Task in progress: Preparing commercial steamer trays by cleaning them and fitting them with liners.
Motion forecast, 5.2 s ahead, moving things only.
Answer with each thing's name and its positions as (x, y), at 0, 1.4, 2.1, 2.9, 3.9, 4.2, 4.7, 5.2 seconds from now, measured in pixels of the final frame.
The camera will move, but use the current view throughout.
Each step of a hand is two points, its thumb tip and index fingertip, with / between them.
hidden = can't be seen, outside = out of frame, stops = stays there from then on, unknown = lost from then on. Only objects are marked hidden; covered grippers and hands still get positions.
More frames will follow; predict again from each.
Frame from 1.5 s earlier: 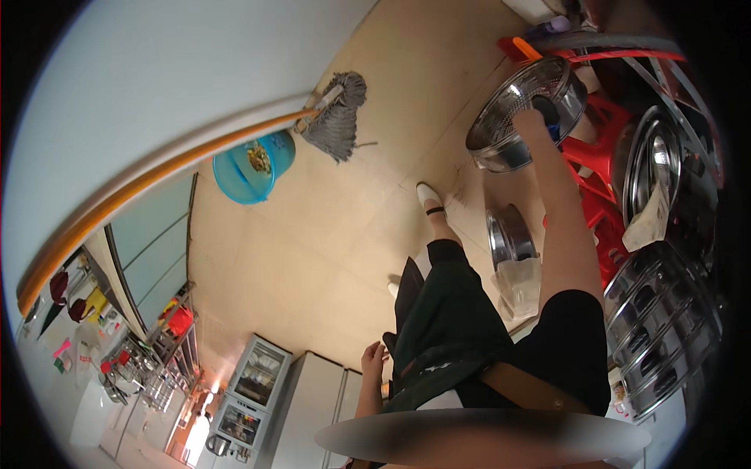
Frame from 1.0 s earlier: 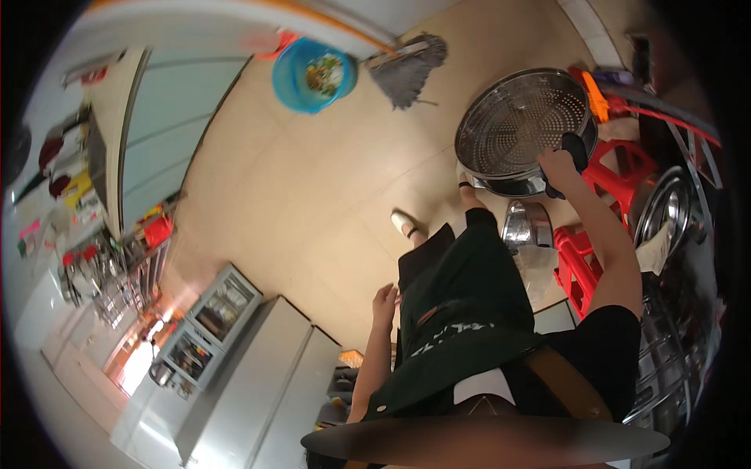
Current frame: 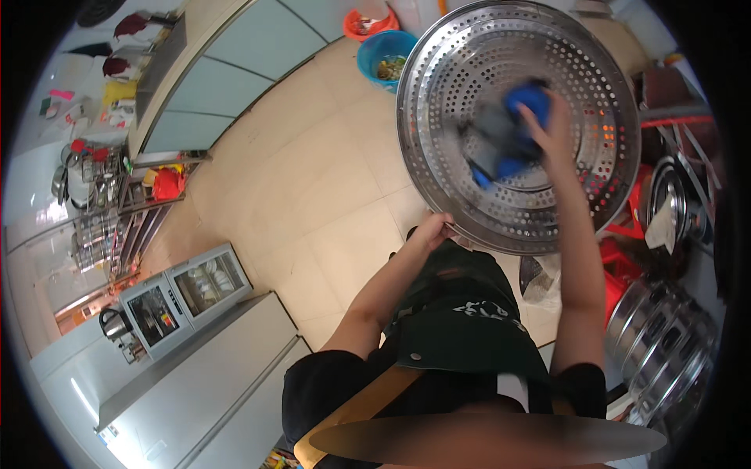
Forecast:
perforated steel steamer tray: (518, 127) (561, 303) (532, 374) (601, 429) (689, 356) stops
blue and gray cleaning cloth: (507, 131) (485, 323) (508, 422) outside (647, 406) (650, 399) (648, 404) (637, 413)
left hand: (451, 220)/(455, 207) (460, 298)/(471, 286) (474, 355)/(482, 344) (583, 382)/(586, 373) unknown
right hand: (522, 109)/(543, 90) (476, 328)/(472, 320) (494, 411)/(497, 410) outside (671, 407)/(668, 401) (673, 399)/(671, 393) (669, 404)/(668, 397) (653, 422)/(652, 411)

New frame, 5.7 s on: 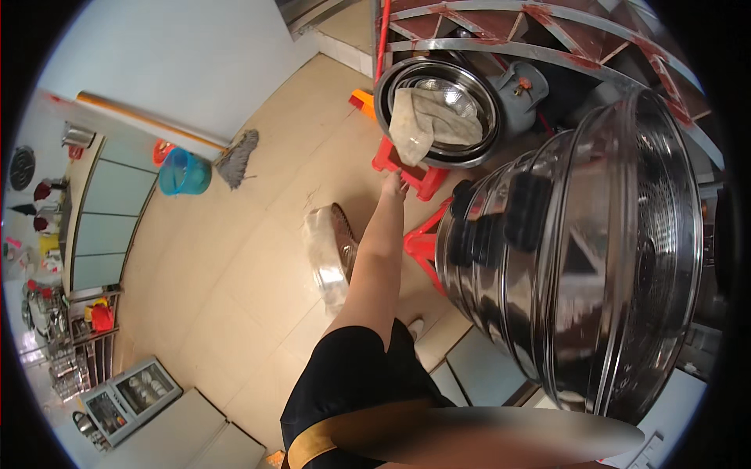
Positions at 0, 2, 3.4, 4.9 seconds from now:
blue and gray cleaning cloth: hidden hidden (567, 422) (527, 411)
beige mesh steamer liner: (429, 122) (630, 122) (515, 169) (566, 202)

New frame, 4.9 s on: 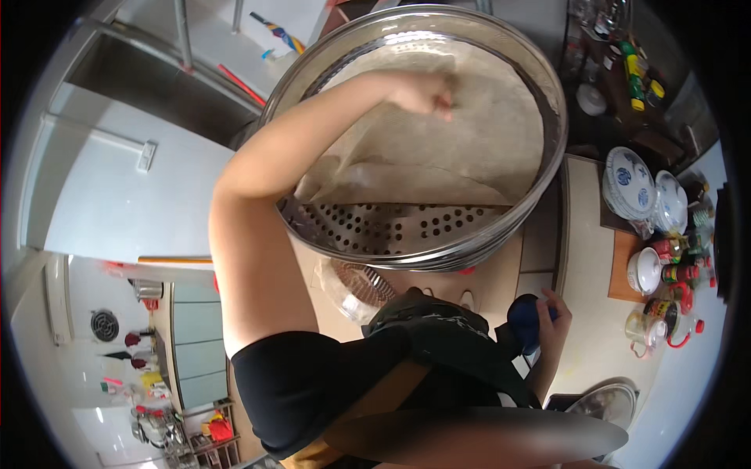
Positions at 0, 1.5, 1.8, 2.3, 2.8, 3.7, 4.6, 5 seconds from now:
blue and gray cleaning cloth: (523, 324) (511, 309) (512, 318) (515, 324) (516, 323) (496, 273) (458, 339) (434, 356)
beige mesh steamer liner: (434, 135) (417, 150) (431, 153) (429, 152) (421, 157) (423, 153) hidden hidden
beige mesh steamer liner: (344, 293) (344, 293) (344, 293) (344, 293) (344, 293) (344, 293) (344, 293) (361, 294)
left hand: (449, 123)/(441, 111) (308, 109)/(309, 103) (353, 71)/(355, 68) (353, 59)/(350, 57) (484, 78)/(471, 66) (529, 103)/(503, 78) (329, 307)/(326, 311) (370, 319)/(368, 320)
right hand: (537, 303)/(542, 292) (515, 282)/(520, 271) (517, 293)/(523, 282) (525, 300)/(531, 292) (523, 299)/(531, 292) (497, 250)/(525, 208) (447, 321)/(451, 304) (423, 345)/(429, 331)

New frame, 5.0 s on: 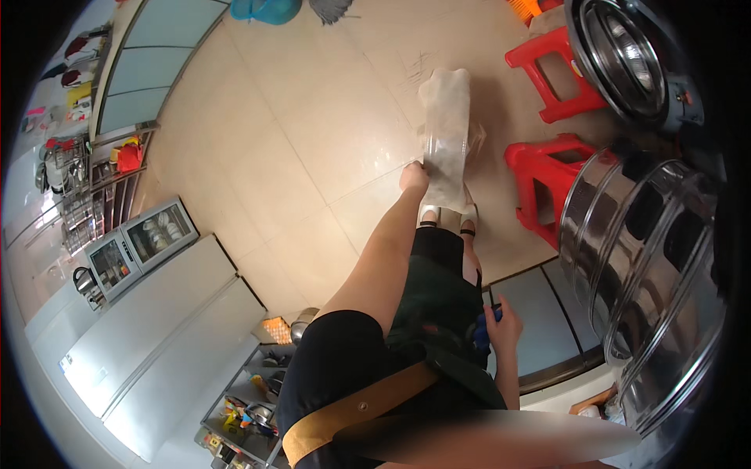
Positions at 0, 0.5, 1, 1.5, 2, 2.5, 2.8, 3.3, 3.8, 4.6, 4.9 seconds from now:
blue and gray cleaning cloth: (486, 328) (486, 236) (528, 318) (513, 308) (491, 218) (365, 58) (287, 21) hidden hidden hidden hidden
beige mesh steamer liner: (447, 138) (456, 151) (525, 269) (510, 245) (486, 163) (351, 42) (267, 16) (237, 6) (214, 1) (202, 15) (204, 15)
perforated steel steamer tray: (451, 143) (451, 143) (451, 127) (467, 132) (321, 91) (175, 76) (128, 57) (69, 58) hidden hidden hidden
left hand: (427, 172)/(420, 166) (476, 225)/(478, 217) (470, 157)/(422, 135) (467, 137)/(457, 132) (279, 82)/(277, 81) (128, 71)/(129, 70) (80, 72)/(81, 71) unknown
right hand: (488, 307)/(501, 295) (493, 198)/(491, 200) (540, 285)/(538, 283) (525, 274)/(525, 278) (496, 175)/(502, 177) (355, 39)/(367, 43) (275, 2)/(287, 3) (244, 21)/(252, 22) (214, 4)/(223, 2) (200, 18)/(206, 16) (204, 16)/(210, 14)

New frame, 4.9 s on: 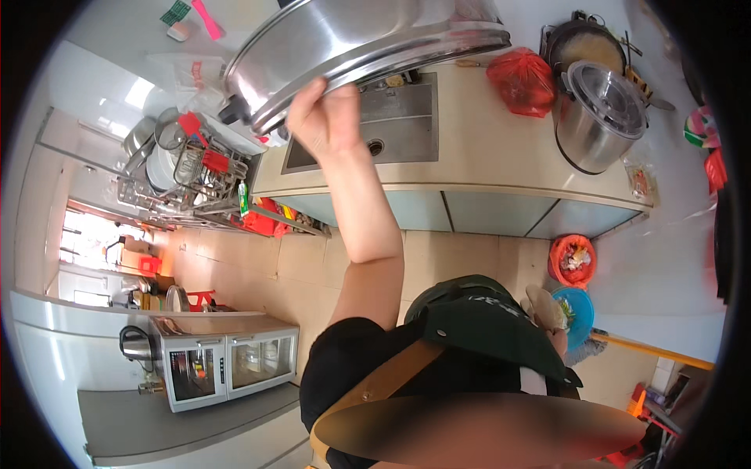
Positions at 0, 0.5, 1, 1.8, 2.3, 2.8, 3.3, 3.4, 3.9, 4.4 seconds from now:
blue and gray cleaning cloth: hidden (544, 338) (540, 337) (566, 258) (499, 91) (580, 84) (496, 217) (488, 181) (469, 167) (461, 168)
beige mesh steamer liner: (544, 310) (545, 291) (530, 293) (488, 198) (416, 90) (458, 89) (479, 62) (479, 58) (485, 58) (465, 64)
perforated steel steamer tray: (366, 56) (388, 80) (412, 92) (427, 104) (430, 131) (433, 125) (434, 106) (433, 104) (429, 93) (429, 74)
left hand: (323, 85)/(292, 54) (336, 106)/(320, 70) (346, 107)/(329, 76) (395, 94)/(387, 74) (367, 81)/(394, 58) (401, 61)/(413, 51) (422, 28)/(426, 23) (424, 24)/(429, 19) (431, 24)/(441, 19) (410, 30)/(421, 25)
right hand: (551, 332)/(553, 336) (553, 313)/(557, 316) (545, 315)/(549, 315) (559, 195)/(565, 171) (423, 17)/(461, 17) (633, 54)/(623, 38) (509, 177)/(487, 188) (504, 144)/(484, 155) (455, 182)/(462, 161) (439, 184)/(444, 167)

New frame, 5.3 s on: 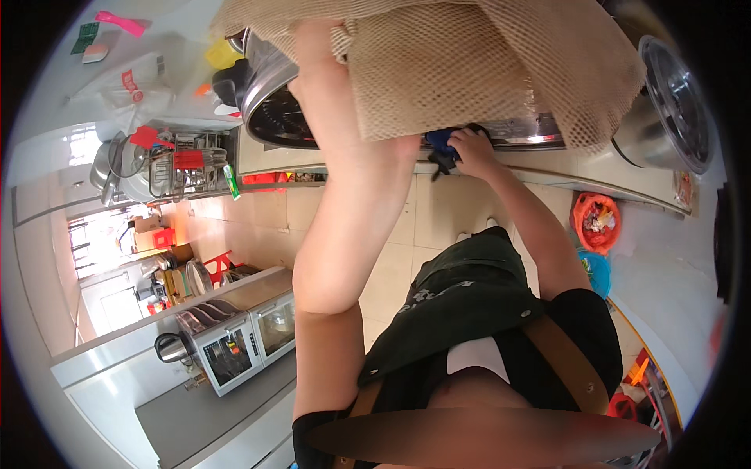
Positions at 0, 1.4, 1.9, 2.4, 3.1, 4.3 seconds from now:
blue and gray cleaning cloth: (452, 145) (479, 127) (498, 119) (519, 86) (463, 122) (522, 61)
beige mesh steamer liner: (464, 64) (389, 39) (349, 41) (361, 39) (378, 40) (294, 31)
perforated steel steamer tray: (411, 94) (430, 94) (416, 96) (421, 96) (420, 96) (391, 100)
left hand: (308, 16)/outside (269, 1)/outside (271, 0)/outside outside (271, 12)/outside (257, 28)/(268, 8)
right hand: (457, 159)/(453, 142) (478, 146)/(478, 143) (496, 140)/(495, 133) (503, 90)/(507, 87) (447, 128)/(448, 122) (514, 87)/(514, 79)

